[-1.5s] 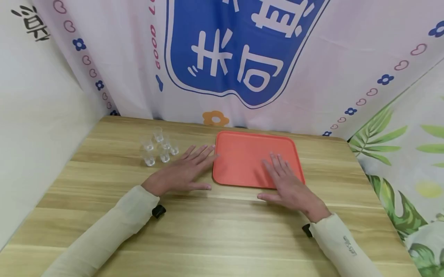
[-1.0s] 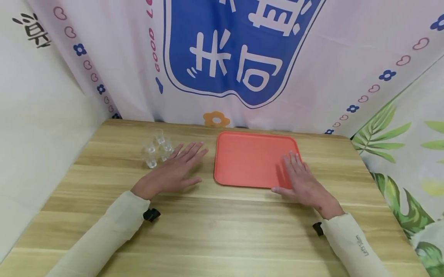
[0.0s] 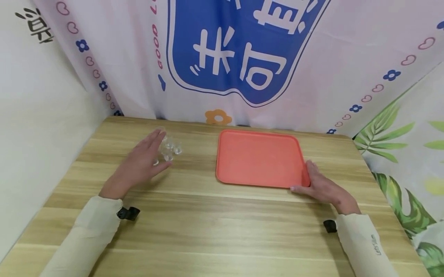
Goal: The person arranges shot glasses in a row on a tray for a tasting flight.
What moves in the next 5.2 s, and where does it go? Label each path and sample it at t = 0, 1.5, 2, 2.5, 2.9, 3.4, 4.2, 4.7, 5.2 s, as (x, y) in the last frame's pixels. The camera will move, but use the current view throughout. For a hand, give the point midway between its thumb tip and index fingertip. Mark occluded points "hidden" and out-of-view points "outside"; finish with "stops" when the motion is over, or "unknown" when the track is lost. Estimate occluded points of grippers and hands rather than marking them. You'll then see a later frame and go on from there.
clear shot glass: (153, 158) (153, 158) (152, 157) (152, 157) (154, 158) (158, 158) (181, 159) (200, 158) (229, 159)
left hand: (163, 148) (148, 154) (149, 154) (149, 156) (151, 157) (154, 159) (178, 160) (198, 159) (226, 159)

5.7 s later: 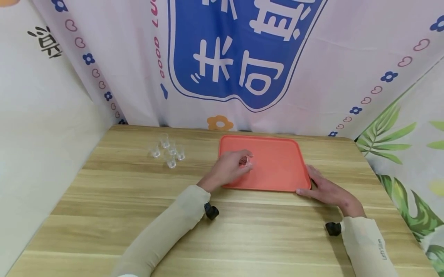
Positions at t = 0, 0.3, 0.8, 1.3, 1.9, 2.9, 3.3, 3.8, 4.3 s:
clear shot glass: (248, 162) (265, 160) (282, 157) (288, 157) (295, 155) (298, 157) stops
left hand: (248, 161) (264, 160) (280, 156) (285, 157) (291, 154) (292, 157) (291, 157) (281, 156) (251, 158)

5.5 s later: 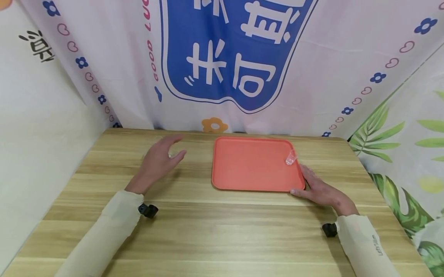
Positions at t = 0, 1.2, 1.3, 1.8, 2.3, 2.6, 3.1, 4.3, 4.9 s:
clear shot glass: (165, 162) (165, 162) (165, 162) (165, 162) (165, 163) (164, 163) (167, 163) (201, 162) (219, 159)
left hand: (178, 145) (161, 157) (161, 158) (160, 160) (161, 162) (160, 163) (163, 163) (198, 162) (215, 161)

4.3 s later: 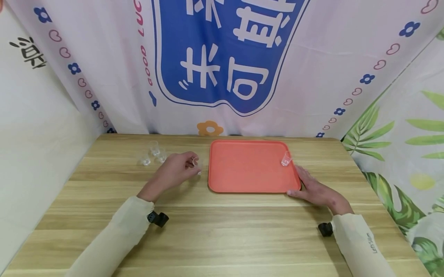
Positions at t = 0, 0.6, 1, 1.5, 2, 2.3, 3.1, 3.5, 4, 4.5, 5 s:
clear shot glass: (197, 165) (214, 162) (226, 162) (242, 162) (252, 162) (257, 161) (271, 158) (273, 157) (274, 156) stops
left hand: (194, 165) (211, 164) (223, 163) (240, 162) (250, 163) (253, 161) (269, 157) (271, 155) (272, 155) stops

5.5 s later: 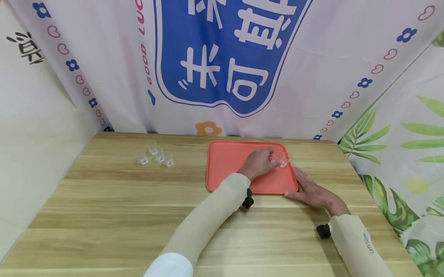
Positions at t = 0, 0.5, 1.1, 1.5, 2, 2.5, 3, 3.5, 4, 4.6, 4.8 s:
left hand: (271, 159) (263, 156) (250, 157) (239, 162) (224, 158) (201, 154) (179, 150) (155, 144) (142, 147) (138, 152) (137, 154)

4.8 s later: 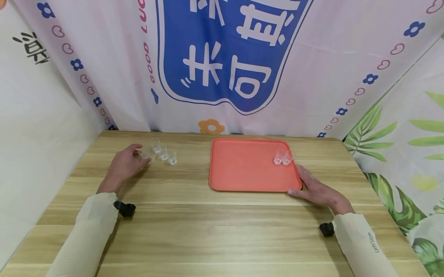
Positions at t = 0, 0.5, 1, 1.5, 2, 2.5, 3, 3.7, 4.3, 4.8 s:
clear shot glass: (145, 154) (145, 154) (144, 154) (144, 154) (145, 154) (144, 153) (149, 149) (159, 147) (177, 147) (198, 147)
left hand: (140, 152) (140, 153) (140, 153) (141, 154) (141, 156) (141, 154) (146, 150) (157, 145) (175, 146) (195, 148)

